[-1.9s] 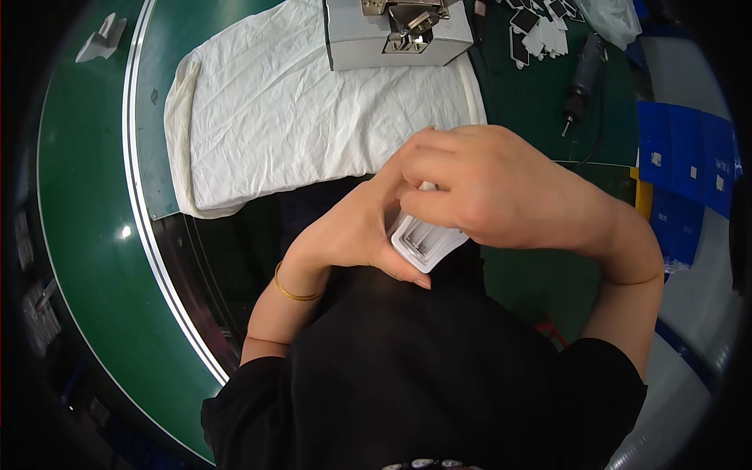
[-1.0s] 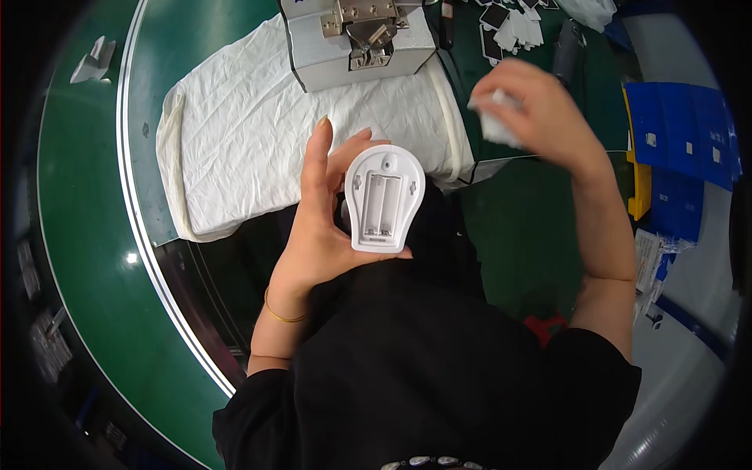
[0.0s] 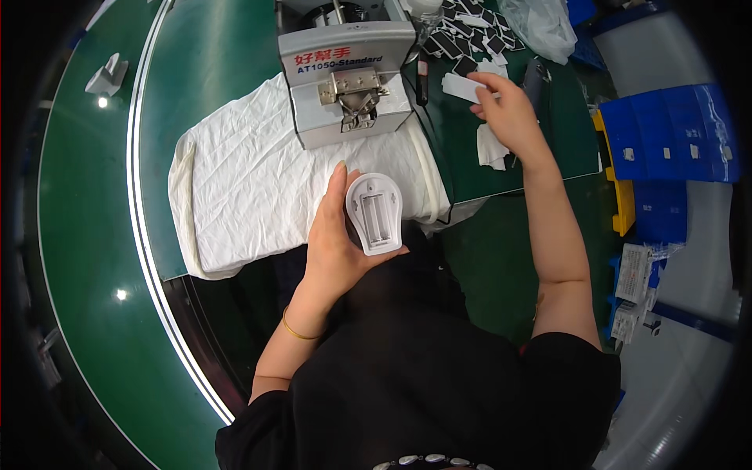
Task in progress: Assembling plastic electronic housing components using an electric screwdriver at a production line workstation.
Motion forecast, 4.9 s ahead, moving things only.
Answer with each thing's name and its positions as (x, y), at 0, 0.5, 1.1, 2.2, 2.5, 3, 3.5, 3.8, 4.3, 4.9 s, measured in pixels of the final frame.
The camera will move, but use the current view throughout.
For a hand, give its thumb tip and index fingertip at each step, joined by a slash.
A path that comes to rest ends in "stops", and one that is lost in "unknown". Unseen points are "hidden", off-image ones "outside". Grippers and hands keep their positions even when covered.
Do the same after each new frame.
dark electric screwdriver: (535, 82) (535, 82) (535, 82) (530, 104) (555, 99) outside (450, 4) (474, 172) (447, 196) (450, 187)
white battery cover: (463, 87) (393, 216) (375, 227) (377, 222) (375, 225) (378, 223) stops
left hand: (400, 246)/(338, 163) (400, 249)/(341, 161) (402, 257)/(342, 175) (389, 247)/(357, 181) (387, 251)/(382, 202) (388, 253)/(392, 210) stops
right hand: (476, 92)/(473, 82) (392, 197)/(386, 194) (386, 210)/(372, 173) (525, 90)/(542, 94) (564, 91)/(543, 75) (375, 3)/outside outside (399, 178)/(429, 37) (388, 198)/(424, 77) (381, 178)/(407, 93)

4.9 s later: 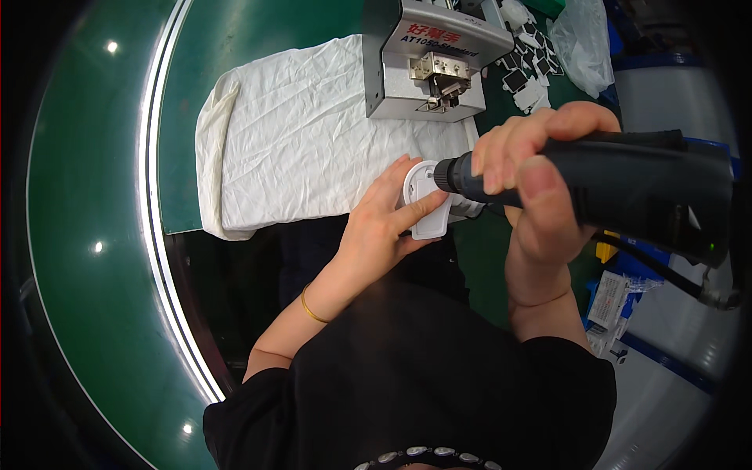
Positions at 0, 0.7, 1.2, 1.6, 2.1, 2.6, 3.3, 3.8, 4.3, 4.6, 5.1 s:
white toilet-shaped plastic housing: (427, 200) (416, 187) (104, 114) (102, 139) (113, 80) stops
white toilet-shaped plastic housing: hidden hidden outside outside outside (163, 440) (459, 218) (444, 199) (428, 194) (422, 201) (419, 209)
dark electric screwdriver: (582, 182) (553, 128) (546, 130) (555, 130) stops
white battery cover: hidden hidden hidden hidden hidden hidden hidden hidden (530, 66) (457, 209) (442, 222)
left hand: (425, 235)/(444, 193) (398, 235)/(428, 222) (134, 115)/(119, 125) (136, 136)/(115, 148) (208, 455)/(212, 465) (160, 423)/(156, 416) (461, 255)/(486, 158) (457, 258)/(439, 143) (458, 255)/(437, 141) (456, 256)/(436, 152) (450, 264)/(434, 162)
right hand: (526, 160)/(555, 102) (549, 110)/(551, 109) (550, 107)/(557, 105) (558, 101)/(570, 96) (496, 101)/(505, 72) (449, 129)/(452, 101) (483, 199)/(466, 152) (469, 80)/(496, 66) (533, 68)/(537, 61) (474, 193)/(474, 167) (452, 211)/(451, 188)

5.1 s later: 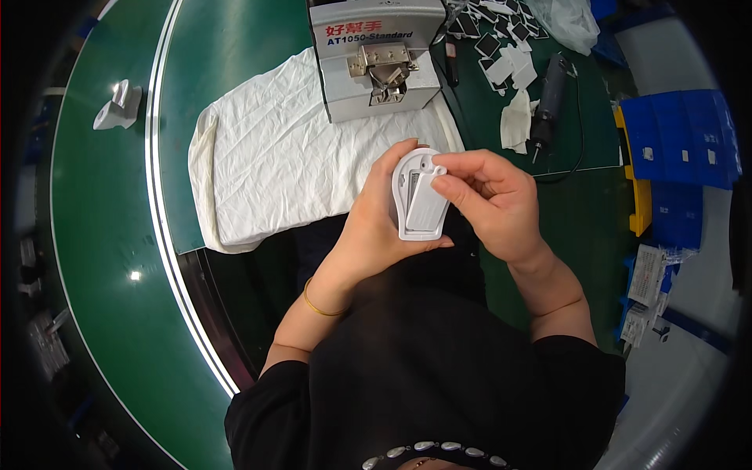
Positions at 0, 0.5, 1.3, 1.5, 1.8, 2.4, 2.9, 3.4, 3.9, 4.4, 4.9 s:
white toilet-shaped plastic housing: (418, 195) (418, 211) (399, 201) (390, 199) (386, 190) (389, 190) (391, 191) (392, 190) (392, 189) (379, 175) (310, 184)
dark electric screwdriver: (549, 100) (549, 100) (550, 103) (555, 104) (525, 50) outside (507, 115) (509, 135) (498, 135) (573, 79) (547, 100)
white battery cover: (428, 201) (421, 222) (402, 205) (394, 206) (389, 198) (395, 196) (397, 197) (400, 196) (402, 196) (387, 166) hidden
left hand: (449, 245)/(412, 142) (423, 231)/(381, 141) (418, 238)/(372, 152) (403, 236)/(391, 170) (396, 229)/(401, 177) (402, 231)/(410, 191) (407, 228)/(411, 187) (410, 227)/(414, 186) (411, 227)/(414, 184) (403, 225)/(423, 204) (280, 197)/(278, 169)
right hand: (436, 188)/(432, 165) (431, 210)/(433, 142) (543, 91)/(569, 91) (549, 89)/(546, 86) (530, 21)/outside outside (423, 85)/outside (407, 134)/(445, 37) (398, 137)/(425, 50) (551, 56)/(564, 58) (541, 85)/(545, 81)

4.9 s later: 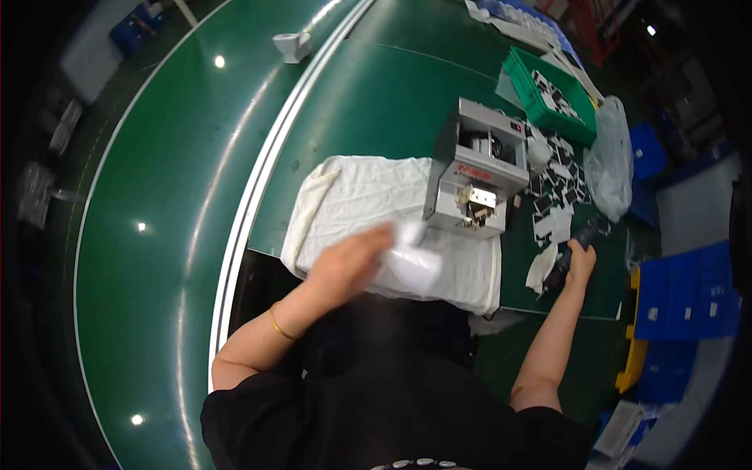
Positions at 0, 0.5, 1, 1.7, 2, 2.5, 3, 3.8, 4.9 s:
white toilet-shaped plastic housing: (410, 258) (220, 166) (231, 138) stops
white toilet-shaped plastic housing: hidden outside outside (117, 379) (367, 288) (431, 267) (451, 290) (444, 297) (437, 307)
white battery cover: hidden hidden hidden hidden hidden hidden (546, 222) (477, 290) (442, 317)
left hand: (369, 256)/(385, 238) (234, 179)/(219, 180) (136, 350)/(123, 359) (131, 365)/(107, 366) (336, 301)/(360, 263) (453, 313)/(426, 224) (461, 334)/(448, 233) (456, 337)/(443, 240) (447, 318)/(434, 249)
right hand: (570, 241)/(575, 238) (577, 233)/(585, 231) (539, 215)/(550, 199) (453, 254)/(456, 237) (414, 301)/(429, 248) (450, 305)/(467, 276) (535, 229)/(554, 214) (484, 288)/(489, 258) (450, 314)/(469, 266)

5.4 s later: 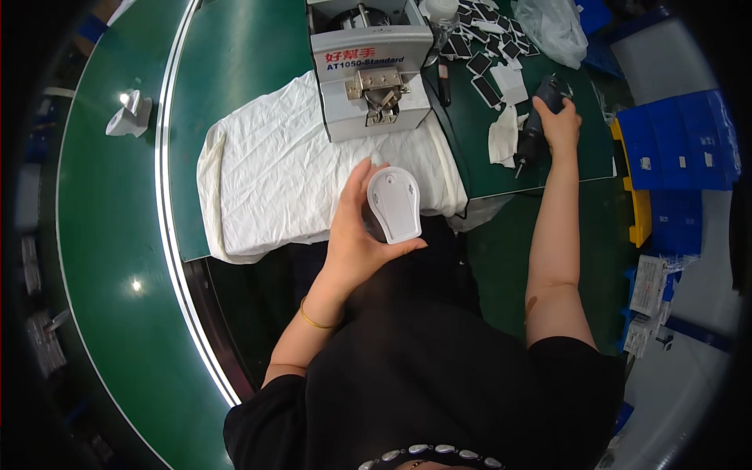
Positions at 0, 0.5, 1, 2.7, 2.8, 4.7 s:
white toilet-shaped plastic housing: (394, 204) (382, 209) (376, 211) (382, 210) (381, 211) (132, 234)
dark electric screwdriver: (538, 117) (550, 103) (391, 12) (471, 149) (470, 150) hidden
left hand: (422, 248)/(368, 163) (401, 248)/(397, 194) (398, 247)/(396, 199) (404, 248)/(398, 200) (403, 248)/(398, 200) (153, 238)/(147, 247)
right hand: (534, 99)/(562, 97) (557, 70)/(553, 53) (328, 53)/outside (382, 155)/(411, 69) (382, 156)/(409, 71) (518, 55)/(530, 47)

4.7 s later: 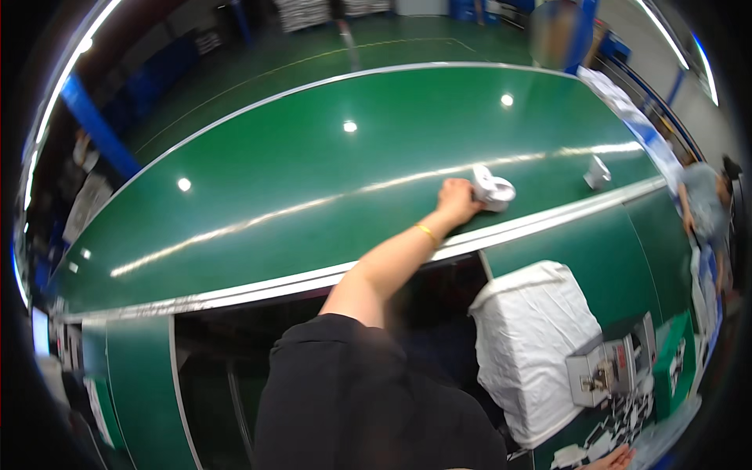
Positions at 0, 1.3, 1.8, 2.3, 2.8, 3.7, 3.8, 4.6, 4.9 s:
left hand: (483, 206)/(474, 197) (533, 302)/(537, 289) (527, 327)/(525, 323) (527, 337)/(523, 334) (526, 331)/(522, 326) (511, 337)/(507, 331) (510, 337)/(505, 332) (497, 340)/(494, 335) (490, 344)/(487, 339)
right hand: (622, 447)/(627, 452) (515, 372)/(519, 369) (503, 364)/(506, 367) (512, 375)/(513, 376) (511, 366)/(518, 362) (494, 372)/(503, 367) (493, 372)/(502, 368) (480, 374)/(488, 370) (471, 377)/(479, 374)

